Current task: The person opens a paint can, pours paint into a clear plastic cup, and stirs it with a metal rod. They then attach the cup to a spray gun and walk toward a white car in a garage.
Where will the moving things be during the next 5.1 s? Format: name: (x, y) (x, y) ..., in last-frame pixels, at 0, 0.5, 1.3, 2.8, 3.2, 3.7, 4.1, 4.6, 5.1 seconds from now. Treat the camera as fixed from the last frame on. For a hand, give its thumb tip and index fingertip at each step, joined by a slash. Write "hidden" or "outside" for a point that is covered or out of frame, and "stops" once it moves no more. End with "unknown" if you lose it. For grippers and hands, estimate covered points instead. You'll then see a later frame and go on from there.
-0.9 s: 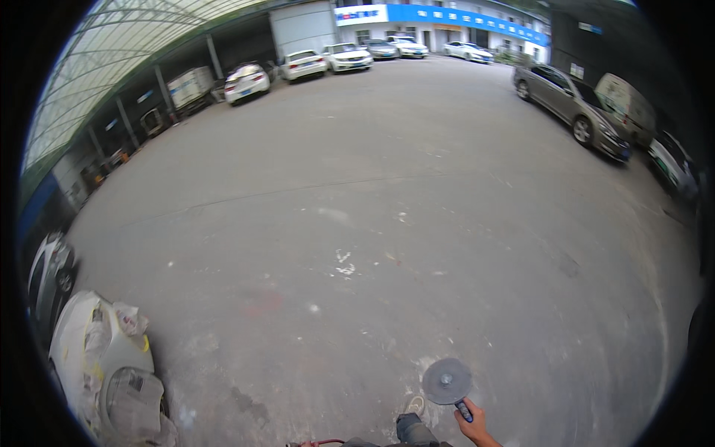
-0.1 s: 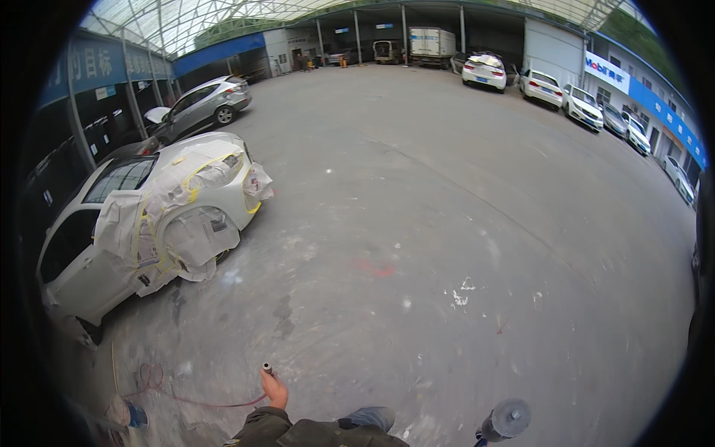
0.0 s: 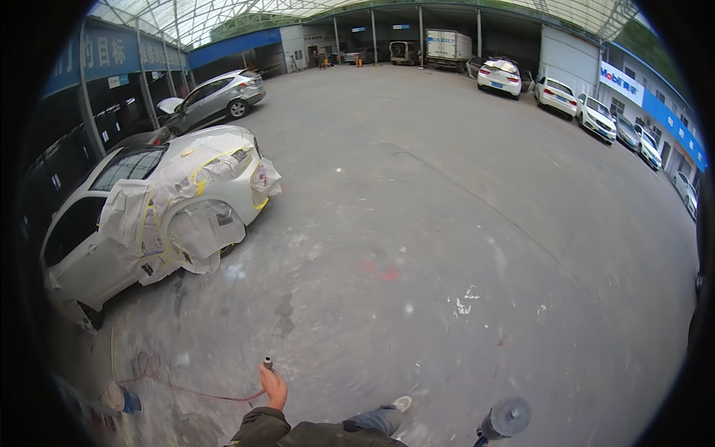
blue spray gun with gray cup: (503, 422) (560, 344) (589, 246) (524, 191) (519, 193) (524, 188) (527, 165) (526, 169) (529, 159)
red air hose with metal coupler: (218, 397) (292, 368) (456, 322) (535, 222) (542, 223) (547, 221) (541, 182) (550, 193) (534, 203)
left hand: (274, 371)/(267, 366) (379, 345)/(374, 348) (507, 308)/(504, 308) (549, 212)/(553, 215) (552, 209)/(555, 215) (542, 201)/(548, 207) (559, 146)/(560, 153) (559, 149)/(559, 156) (544, 184)/(543, 189)
right hand: outside/(478, 443) (535, 369)/(540, 365) (588, 276)/(587, 276) (540, 197)/(536, 201) (536, 202)/(530, 204) (541, 199)/(535, 200) (546, 194)/(541, 195) (546, 193)/(541, 194) (535, 168)/(535, 168)

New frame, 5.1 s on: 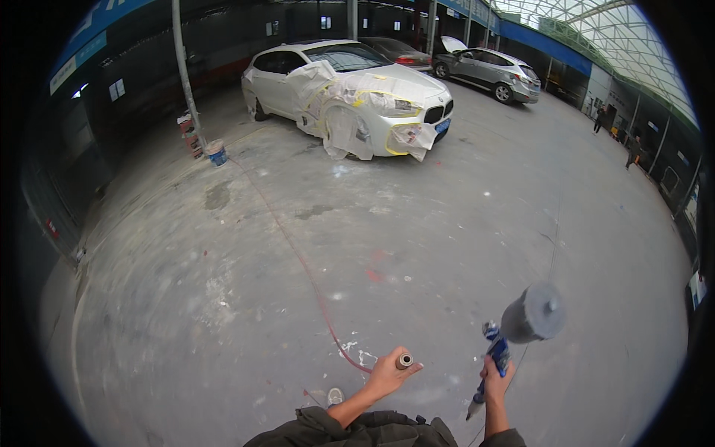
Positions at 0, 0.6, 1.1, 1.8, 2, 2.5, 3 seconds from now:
blue spray gun with gray cup: (503, 337) (598, 239) (606, 254) (621, 286) (613, 264) (394, 168) (239, 218)
red air hose with metal coupler: (322, 304) (308, 303) (314, 298) (313, 281) (314, 287) (290, 280) (306, 258)
left hand: (420, 365)/(408, 362) (426, 364)/(431, 349) (438, 380)/(443, 361) (428, 366)/(435, 342) (427, 382)/(431, 372) (364, 337)/(371, 343) (313, 332)/(313, 333)
right hand: (487, 358)/(491, 359) (575, 262)/(570, 292) (571, 283)/(562, 321) (593, 307)/(580, 327) (591, 294)/(580, 324) (366, 207)/(375, 230) (236, 237)/(237, 232)

